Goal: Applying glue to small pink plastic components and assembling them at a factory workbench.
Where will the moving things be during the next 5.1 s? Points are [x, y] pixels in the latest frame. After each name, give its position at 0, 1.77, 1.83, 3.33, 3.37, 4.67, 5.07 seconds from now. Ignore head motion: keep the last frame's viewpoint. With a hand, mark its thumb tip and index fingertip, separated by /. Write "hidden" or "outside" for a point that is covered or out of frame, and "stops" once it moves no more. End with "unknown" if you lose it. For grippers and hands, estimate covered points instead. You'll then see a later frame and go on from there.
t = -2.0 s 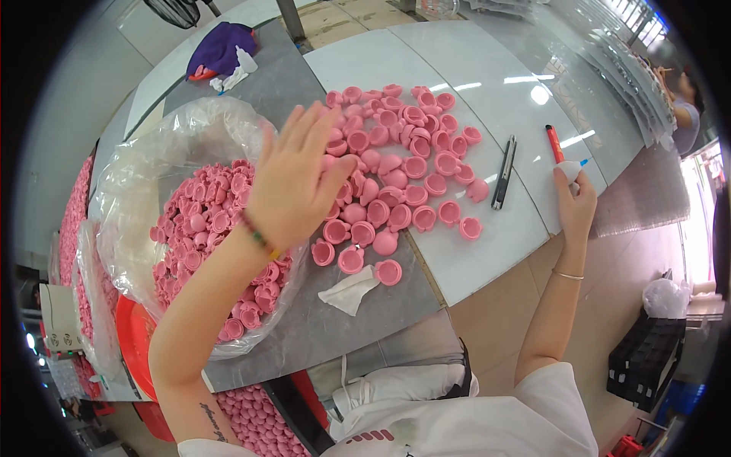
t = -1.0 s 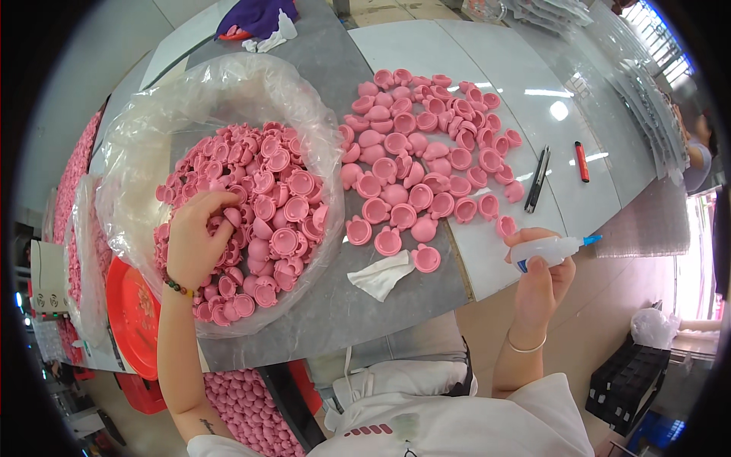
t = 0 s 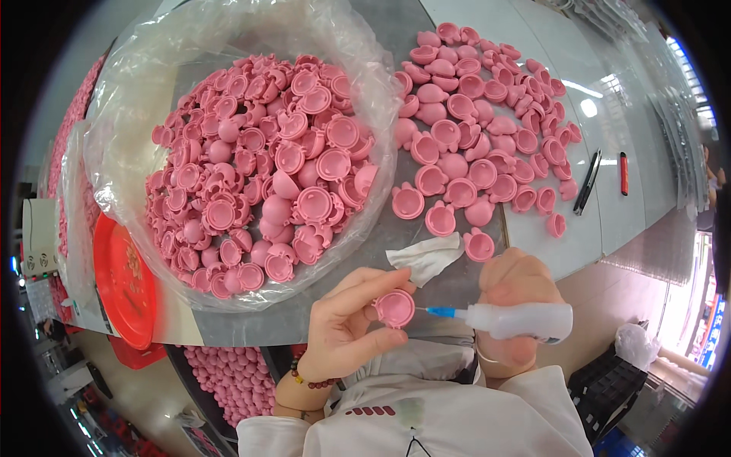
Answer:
glue bottle with blue nozzle: [516, 320] [483, 348] [482, 350] [620, 212] stops
pink plastic half shell: [395, 308] [420, 307] [420, 307] [343, 283] [345, 283] [343, 288] [360, 317]
left hand: [413, 332]/[399, 289] [421, 335]/[405, 286] [419, 335]/[406, 286] [367, 315]/[355, 251] [368, 314]/[356, 250] [371, 322]/[356, 250] [378, 331]/[361, 265]
right hand: [502, 361]/[488, 297] [443, 370]/[457, 321] [443, 368]/[458, 321] outside/[544, 425] outside/[535, 429] outside/[463, 442] outside

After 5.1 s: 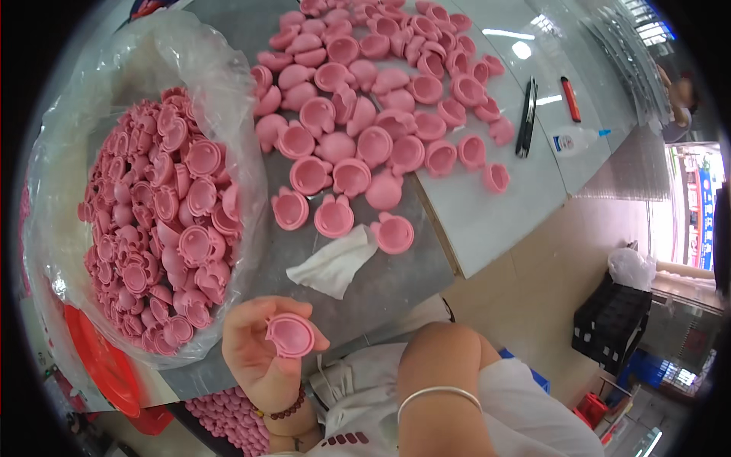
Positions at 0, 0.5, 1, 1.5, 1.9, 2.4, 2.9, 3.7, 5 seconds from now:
red lighter: [570, 99] [570, 99] [570, 99] [570, 99] [570, 99] [570, 99] [570, 99] [570, 99] [588, 86]
pink plastic half shell: [290, 335] [295, 310] [192, 304] [182, 161] [215, 29] stops
left hand: [283, 361]/[256, 286] [274, 351]/[247, 284] [189, 338]/[128, 325] [209, 403]/[185, 400] [222, 384]/[192, 373] [211, 371]/[179, 347] [373, 339]/[343, 330] [394, 441]/[387, 411] [467, 313]/[453, 299]
right hand: outside [555, 401]/[454, 412] [465, 325]/[453, 322] [397, 298]/[415, 305] [393, 304]/[415, 296] [379, 259]/[396, 270] [329, 281]/[344, 270] [568, 289]/[547, 290] [560, 114]/[564, 101]

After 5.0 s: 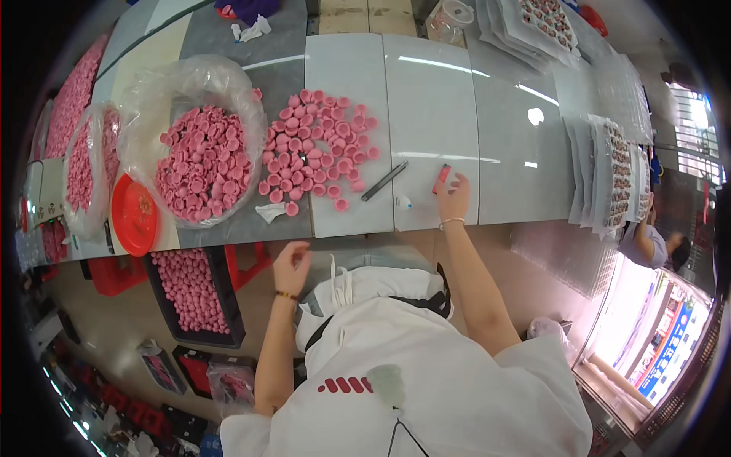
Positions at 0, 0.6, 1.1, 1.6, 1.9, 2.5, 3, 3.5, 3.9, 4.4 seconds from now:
glue bottle with blue nozzle: [404, 202] [442, 209] [492, 271] [490, 276] [491, 275] [492, 273] [477, 258] [471, 252] [452, 199] [466, 200]
red lighter: [441, 178] [483, 229] [513, 281] [512, 285] [512, 284] [510, 283] [522, 293] [525, 290] [490, 196] [489, 179]
left hand: [308, 253]/[306, 246] [439, 213]/[434, 200] [483, 277]/[483, 265] [481, 281]/[482, 270] [482, 280]/[483, 269] [483, 278]/[483, 267] [464, 259]/[464, 249] [459, 258]/[458, 248] [453, 215]/[450, 206] [414, 223]/[418, 197]
right hand: [441, 187]/[455, 180] [475, 226]/[463, 231] [513, 275]/[497, 285] [513, 280]/[495, 291] [515, 279]/[497, 290] [513, 279]/[497, 289] [530, 289]/[513, 292] [537, 289]/[520, 284] [486, 204]/[493, 197] [459, 193]/[452, 188]

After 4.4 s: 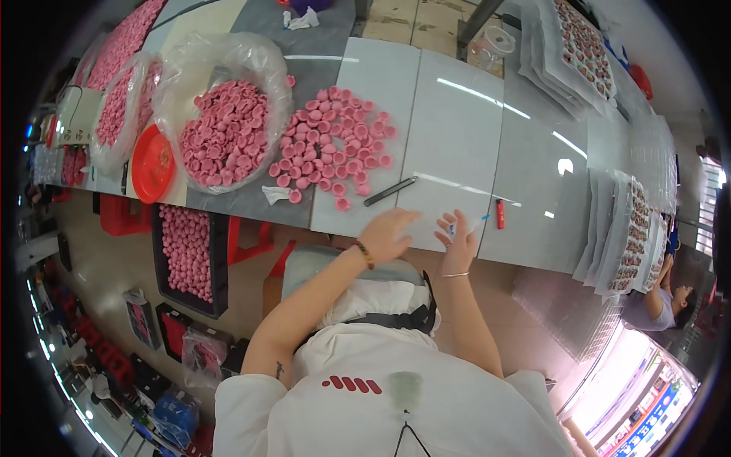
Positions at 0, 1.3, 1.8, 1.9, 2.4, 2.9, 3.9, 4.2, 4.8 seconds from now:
glue bottle with blue nozzle: [466, 227] [211, 182] [196, 185] [189, 196] [155, 228] [262, 201] [213, 185] [163, 201] [155, 215]
pink plastic half shell: [290, 81] [252, 193] [227, 214] [221, 223] [216, 234] [310, 151] hidden hidden hidden
pink plastic half shell: hidden hidden hidden hidden hidden hidden [182, 190] [179, 207] [159, 210]
left hand: [409, 239]/[418, 214] [202, 189]/[208, 172] [165, 216]/[179, 182] [162, 224]/[172, 193] [156, 231]/[166, 206] [289, 162]/[292, 146] [175, 181]/[189, 180] [168, 188]/[193, 195] [156, 227]/[166, 188]
right hand: [461, 219]/[456, 213] [202, 182]/[211, 182] [178, 196]/[216, 153] [173, 214]/[208, 156] [148, 272]/[162, 203] [262, 200]/[267, 182] [210, 193]/[219, 165] [154, 229]/[168, 182] [152, 251]/[156, 198]

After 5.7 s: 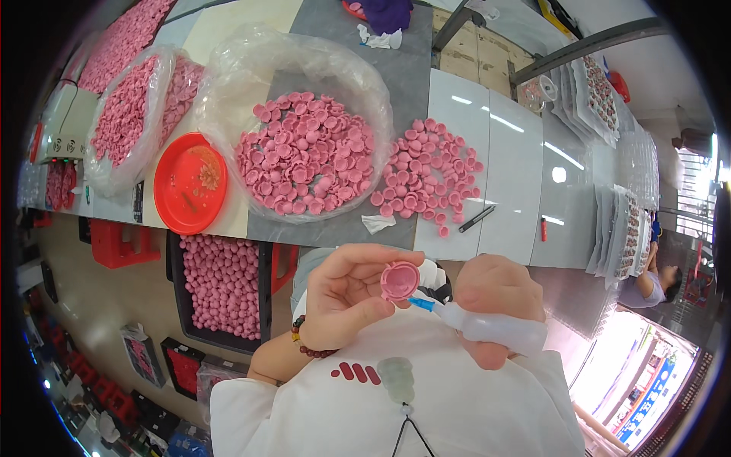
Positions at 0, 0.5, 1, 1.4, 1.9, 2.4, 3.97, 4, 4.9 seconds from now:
glue bottle with blue nozzle: [495, 328] [492, 327] [492, 315] [485, 323] [514, 178] [497, 196] [494, 191] stops
pink plastic half shell: [400, 281] [412, 281] [413, 283] [402, 274] [405, 260] [401, 250] [436, 263] [435, 264] [413, 277]
pink plastic domed cap: hidden hidden hidden hidden hidden hidden [450, 260] [450, 260] [421, 275]
left hand: [392, 307]/[386, 243] [398, 308]/[393, 250] [399, 312]/[394, 254] [394, 302]/[374, 250] [389, 289]/[379, 235] [365, 269]/[371, 222] [417, 290]/[411, 247] [419, 292]/[414, 249] [410, 290]/[420, 263]
right hand: [476, 377]/[460, 298] [456, 362]/[458, 292] [462, 345]/[469, 280] [455, 337]/[461, 289] [507, 179]/[523, 172] [491, 191]/[507, 189] [431, 291]/[427, 239] [433, 292]/[428, 240] [392, 314]/[387, 245]

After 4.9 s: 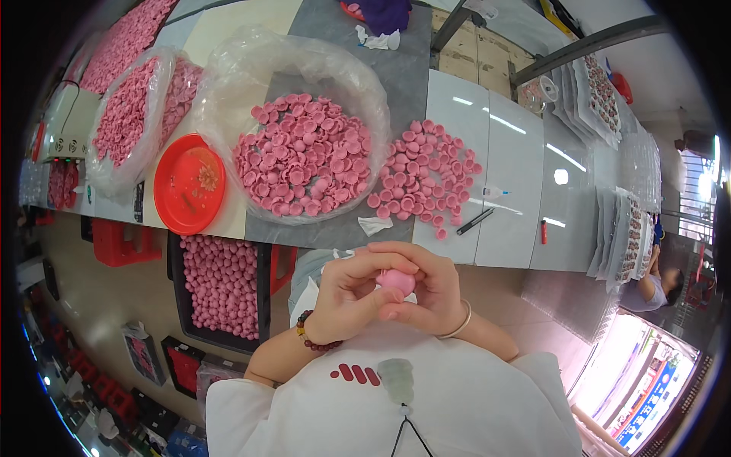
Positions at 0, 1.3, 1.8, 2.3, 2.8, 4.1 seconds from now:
glue bottle with blue nozzle: [492, 193] [492, 193] [492, 187] [487, 157] [506, 273] [498, 301]
pink plastic half shell: [392, 282] [196, 209] [213, 183] stops
pink plastic domed cap: [400, 281] [197, 208] [214, 183] stops
pink plastic half shell: hidden hidden [300, 178] [324, 215] [396, 289] [399, 288]
left hand: [398, 294]/[409, 267] [206, 198]/[199, 206] [308, 184]/[301, 177] [307, 206]/[326, 195] [375, 279]/[396, 266] [394, 315]/[388, 261]
right hand: [379, 318]/[376, 248] [505, 208]/[527, 220] [490, 192]/[499, 192] [482, 161]/[482, 153] [516, 307]/[480, 242] [489, 318]/[471, 270]

